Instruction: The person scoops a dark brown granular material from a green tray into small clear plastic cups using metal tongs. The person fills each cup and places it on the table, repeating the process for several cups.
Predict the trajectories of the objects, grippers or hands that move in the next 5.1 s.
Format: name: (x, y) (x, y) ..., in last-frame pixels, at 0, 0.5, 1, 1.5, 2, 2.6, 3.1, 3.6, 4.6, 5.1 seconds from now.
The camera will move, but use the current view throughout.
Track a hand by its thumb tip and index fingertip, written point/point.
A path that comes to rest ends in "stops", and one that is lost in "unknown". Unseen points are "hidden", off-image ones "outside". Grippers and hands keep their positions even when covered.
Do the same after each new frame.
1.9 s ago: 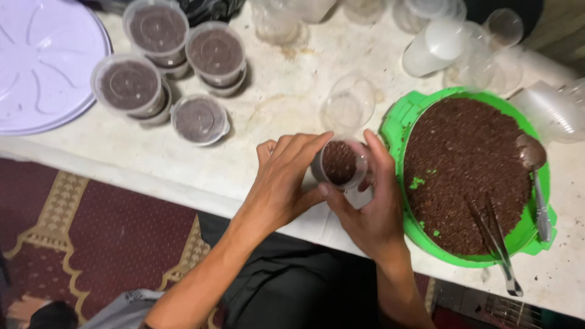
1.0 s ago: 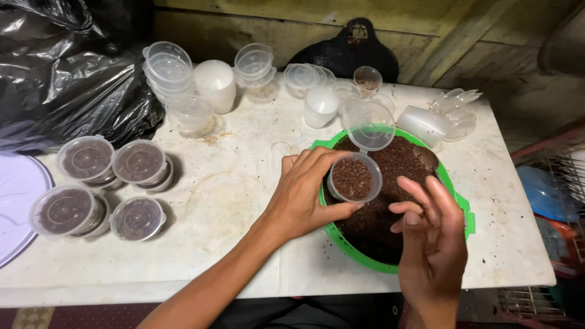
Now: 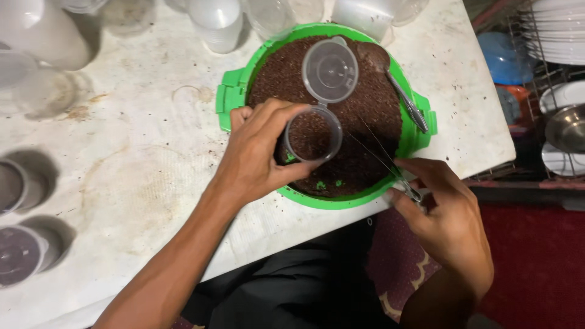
clear plastic cup with hinged lid: (312, 135) (297, 124) (296, 122) (299, 123) (304, 127) (303, 126) (299, 122) (275, 110) (195, 171) (177, 188)
metal tongs: (386, 164) (393, 129) (388, 134) (425, 133) (391, 138) (375, 149) (418, 154) (358, 165) (339, 178) (330, 185)
left hand: (320, 166)/(311, 109) (310, 152)/(296, 97) (306, 150)/(294, 97) (307, 156)/(294, 97) (311, 160)/(300, 100) (314, 158)/(299, 100) (308, 155)/(293, 95) (289, 142)/(267, 81) (220, 197)/(179, 146) (215, 209)/(162, 168)
right hand: (393, 194)/(398, 161) (393, 133)/(403, 120) (381, 134)/(390, 122) (411, 126)/(425, 118) (379, 136)/(392, 124) (362, 137)/(369, 134) (412, 147)/(434, 139) (346, 163)/(347, 154) (242, 200)/(243, 152) (173, 227)/(186, 151)

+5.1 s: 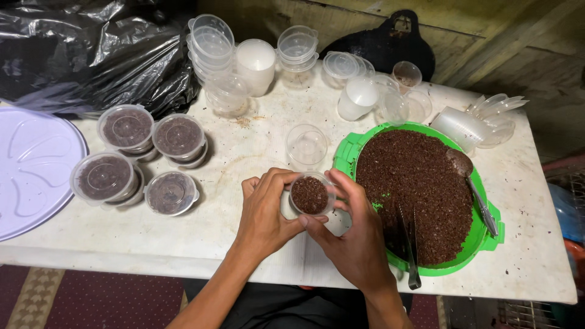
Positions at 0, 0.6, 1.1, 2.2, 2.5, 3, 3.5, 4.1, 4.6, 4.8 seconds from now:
clear plastic cup with hinged lid: (311, 195) (321, 192) (320, 191) (300, 195) (290, 200) (291, 198) (307, 201) (387, 186) (413, 168) (407, 170)
metal tongs: (409, 245) (409, 245) (409, 245) (409, 245) (409, 245) (409, 245) (409, 245) (409, 245) (438, 224) (466, 221)
left hand: (326, 222)/(301, 178) (285, 202)/(286, 177) (280, 194)/(286, 177) (270, 192)/(277, 183) (262, 192)/(270, 184) (260, 189)/(268, 182) (306, 226)/(302, 174) (385, 213)/(394, 164) (413, 193)/(418, 150) (408, 194)/(414, 150)
right hand: (304, 219)/(332, 172) (311, 215)/(345, 167) (309, 213)/(341, 169) (290, 215)/(320, 170) (281, 219)/(310, 173) (280, 220)/(318, 172) (295, 222)/(332, 175) (463, 279)/(440, 252) (437, 249)/(439, 233) (459, 223)/(469, 217)

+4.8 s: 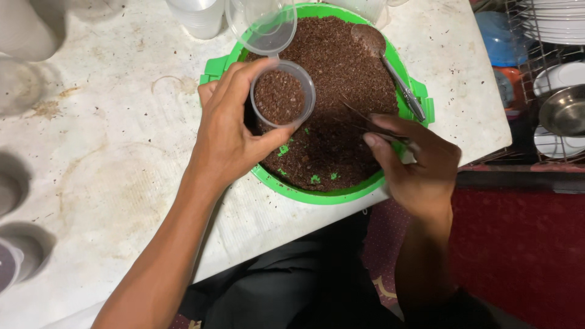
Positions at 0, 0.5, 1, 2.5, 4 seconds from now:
clear plastic cup with hinged lid: (282, 95) (274, 99) (288, 113) (293, 119) (279, 109)
metal tongs: (379, 125) (380, 122) (442, 131) (390, 156) (388, 133)
left hand: (297, 127)/(278, 63) (290, 128)/(267, 68) (302, 148)/(285, 80) (302, 155)/(290, 88) (294, 139)/(272, 78)
right hand: (370, 135)/(378, 122) (375, 122)/(384, 114) (443, 127)/(452, 120) (383, 154)/(394, 146) (385, 130)/(382, 137)

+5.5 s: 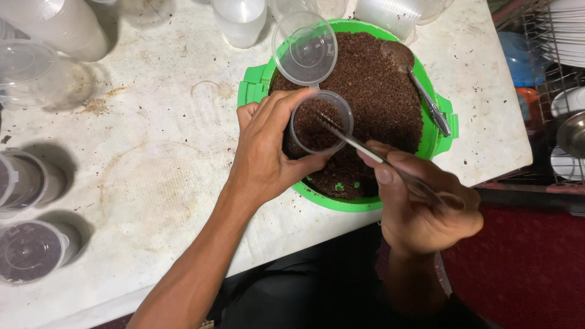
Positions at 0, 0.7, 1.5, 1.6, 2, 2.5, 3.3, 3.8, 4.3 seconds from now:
metal tongs: (386, 161) (410, 178) (401, 179) (413, 179) (446, 178) (401, 172) (418, 155) (399, 158) (381, 188)
left hand: (332, 154)/(318, 94) (333, 152)/(317, 92) (335, 154)/(318, 93) (331, 157)/(317, 95) (333, 160)/(315, 94) (325, 144)/(306, 88) (334, 159)/(322, 99) (340, 159)/(328, 101) (337, 158)/(323, 97)
right hand: (382, 163)/(393, 155) (402, 174)/(415, 168) (392, 178)/(408, 175) (405, 176)/(419, 172) (463, 157)/(452, 180) (393, 171)/(407, 167) (409, 155)/(426, 146) (397, 158)/(407, 152) (375, 183)/(383, 184)

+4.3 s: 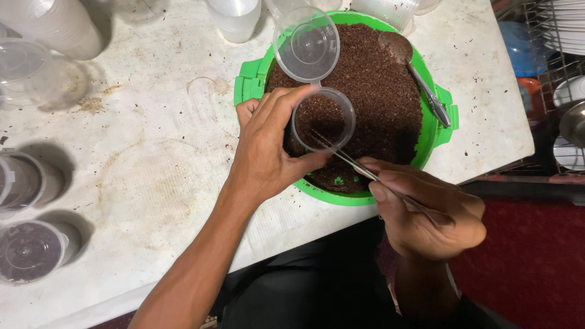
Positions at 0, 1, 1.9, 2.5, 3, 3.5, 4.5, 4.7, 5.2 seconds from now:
clear plastic cup with hinged lid: (323, 121) (292, 100) (294, 110) (293, 102) (290, 119) (187, 196) (192, 189) (202, 186) (202, 190)
metal tongs: (379, 181) (387, 152) (390, 152) (405, 145) (356, 179) stops
left hand: (336, 152)/(320, 91) (315, 131)/(285, 67) (310, 149)/(292, 77) (310, 142)/(284, 67) (305, 153)/(283, 91) (210, 202)/(166, 175) (168, 210)/(149, 188) (170, 211)/(154, 188) (159, 210)/(164, 193)
right hand: (374, 176)/(382, 177) (385, 150)/(393, 142) (391, 151)/(399, 149) (406, 148)/(430, 143) (373, 201)/(403, 160) (191, 234)/(196, 162) (192, 216)/(199, 150) (195, 215)/(203, 152) (188, 212)/(194, 160)

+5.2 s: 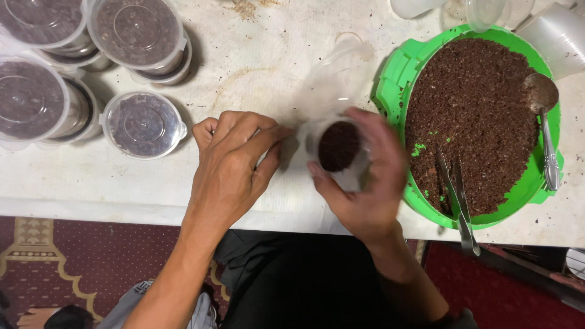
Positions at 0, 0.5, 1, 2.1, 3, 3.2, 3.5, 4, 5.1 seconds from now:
clear plastic cup with hinged lid: (339, 146) (334, 149) (338, 156) (424, 149) (487, 114) (479, 123) (478, 124) (484, 112) (478, 61)
metal tongs: (458, 203) (458, 203) (458, 203) (458, 203) (515, 176) (536, 217) (552, 233) (521, 228) (481, 169)
left hand: (278, 146)/(292, 132) (276, 145)/(283, 139) (279, 145)/(291, 131) (416, 182)/(447, 114) (472, 144)/(516, 82) (473, 155)/(508, 91) (475, 152)/(507, 94) (478, 143)/(514, 81) (477, 99)/(492, 24)
right hand: (311, 161)/(348, 114) (308, 164)/(336, 119) (304, 170)/(361, 126) (530, 222)/(546, 204) (509, 183)/(525, 172) (550, 222)/(540, 219) (551, 227)/(557, 225) (520, 221)/(529, 215) (486, 175)/(491, 159)

